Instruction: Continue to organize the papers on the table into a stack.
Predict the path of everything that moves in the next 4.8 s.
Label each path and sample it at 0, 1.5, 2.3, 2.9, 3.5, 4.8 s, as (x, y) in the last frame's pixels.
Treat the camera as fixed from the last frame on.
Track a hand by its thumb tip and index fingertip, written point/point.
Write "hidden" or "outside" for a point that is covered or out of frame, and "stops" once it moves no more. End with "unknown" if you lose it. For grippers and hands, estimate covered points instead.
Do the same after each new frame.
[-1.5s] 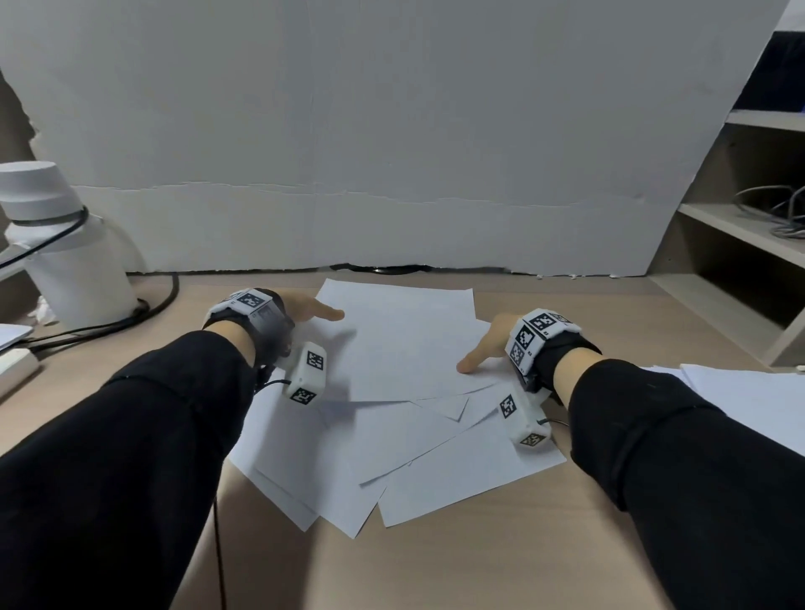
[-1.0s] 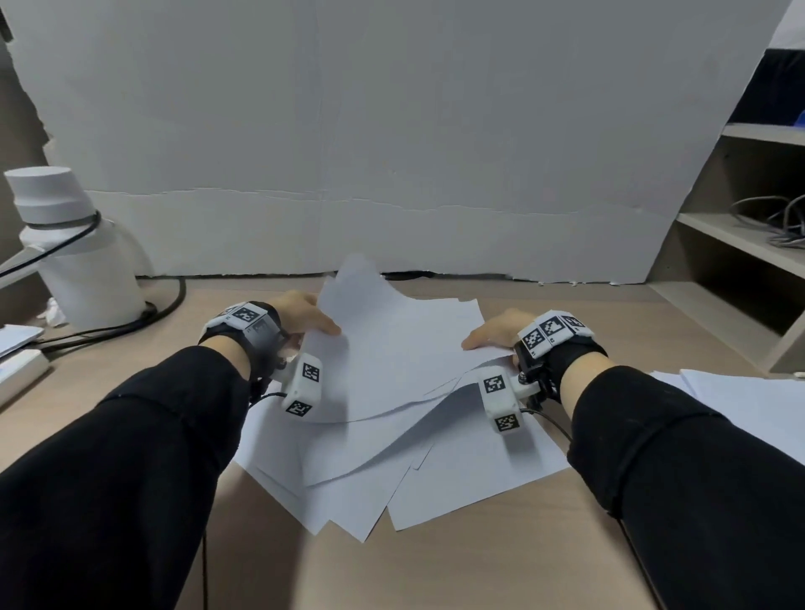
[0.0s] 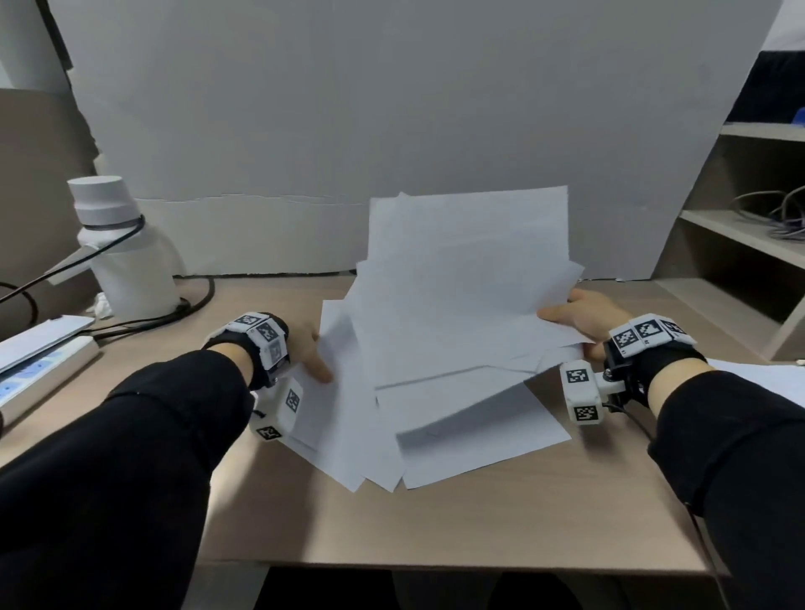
bunch of white paper sheets: (453, 321) (411, 339) (409, 347) (319, 251) (363, 278) (419, 372)
left hand: (335, 390)/(315, 364) (357, 346)/(364, 344) (351, 340)/(358, 327) (310, 311)/(300, 287) (318, 312)/(323, 314) (363, 342)/(353, 306)
right hand: (538, 319)/(538, 310) (475, 309)/(500, 313) (465, 320)/(474, 320) (457, 345)/(501, 339) (495, 290)/(496, 279) (477, 324)/(488, 333)

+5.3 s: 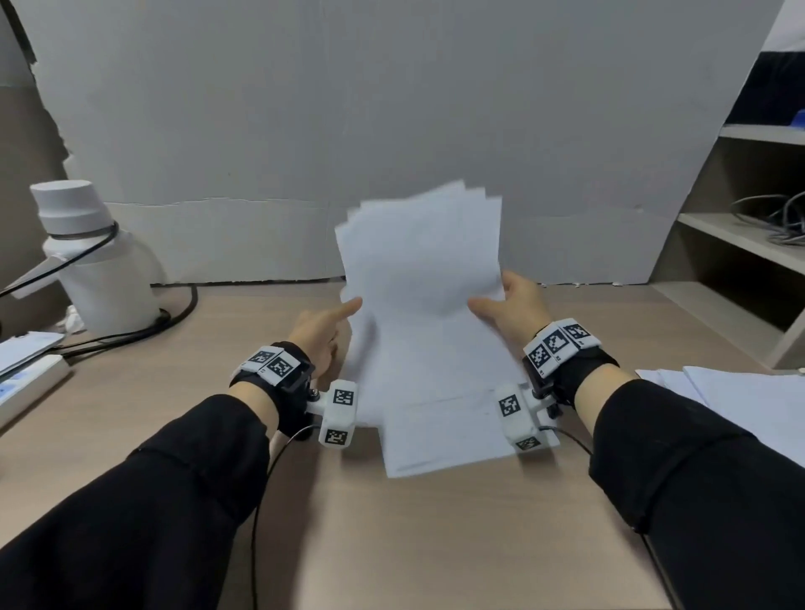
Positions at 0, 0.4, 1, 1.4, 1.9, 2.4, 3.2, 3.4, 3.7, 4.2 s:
bunch of white paper sheets: (428, 321) (434, 219) (444, 227) (437, 259) (447, 262) (444, 259) (616, 278) outside outside outside
thick pile of white paper: (742, 402) (742, 402) (742, 402) (742, 402) (742, 402) (742, 402) (742, 402) (742, 402) (742, 402) outside
left hand: (366, 301)/(344, 319) (369, 237)/(365, 209) (381, 220)/(383, 198) (402, 226)/(368, 205) (418, 235)/(385, 211) (404, 253)/(394, 226) (546, 285)/(545, 278) (702, 386)/(707, 374) (760, 465)/(751, 451) outside/(762, 457)
right hand: (469, 306)/(470, 285) (489, 237)/(496, 230) (503, 229)/(501, 221) (491, 217)/(526, 195) (490, 238)/(525, 219) (499, 245)/(518, 220) (730, 304)/(726, 306) outside outside outside

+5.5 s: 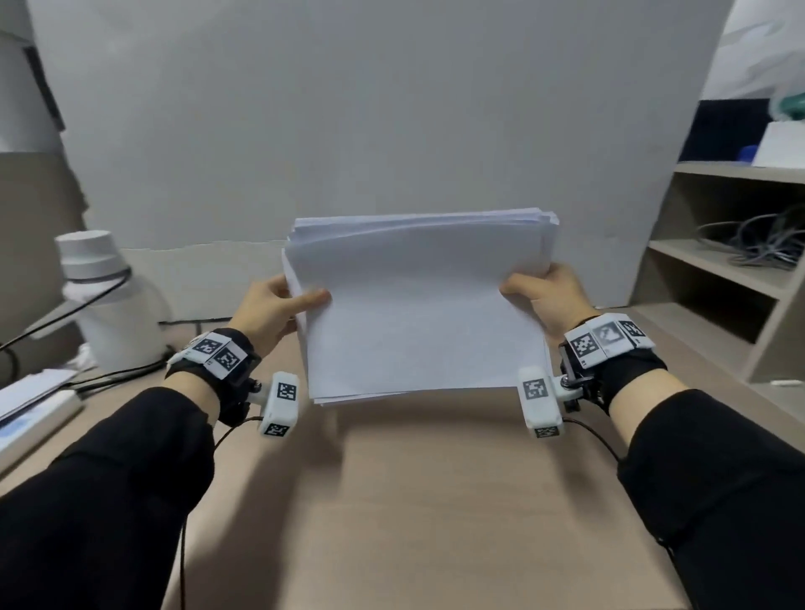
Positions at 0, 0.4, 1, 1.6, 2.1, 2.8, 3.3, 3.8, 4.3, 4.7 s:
bunch of white paper sheets: (424, 308) (407, 329) (406, 325) (395, 291) (397, 306) (398, 271) (398, 299) (398, 291) stops
left hand: (331, 293)/(322, 286) (331, 313)/(324, 297) (335, 302)/(324, 294) (329, 280)/(329, 279) (339, 307)/(336, 299) (350, 227)/(260, 193) (364, 262)/(356, 249) (353, 269)/(343, 268) (353, 282)/(349, 277) (365, 307)/(359, 291)
right hand: (501, 289)/(504, 279) (471, 320)/(473, 303) (466, 315)/(486, 306) (447, 288)/(453, 276) (464, 295)/(516, 276) (436, 262)/(445, 249) (422, 273)/(440, 255) (421, 275)/(443, 261) (417, 282)/(427, 275) (417, 286)/(433, 285)

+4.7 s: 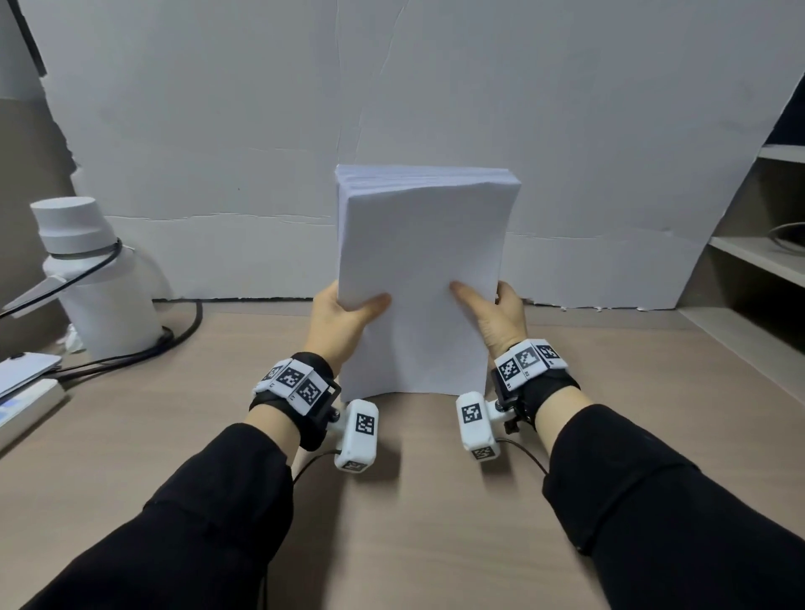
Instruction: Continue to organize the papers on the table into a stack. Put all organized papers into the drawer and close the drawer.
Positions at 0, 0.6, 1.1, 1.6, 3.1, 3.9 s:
bunch of white paper sheets: (419, 283) (493, 115) outside hidden outside outside
left hand: (387, 303)/(381, 284) (470, 194)/(451, 186) outside unknown
right hand: (450, 282)/(467, 281) (646, 255)/(660, 232) unknown

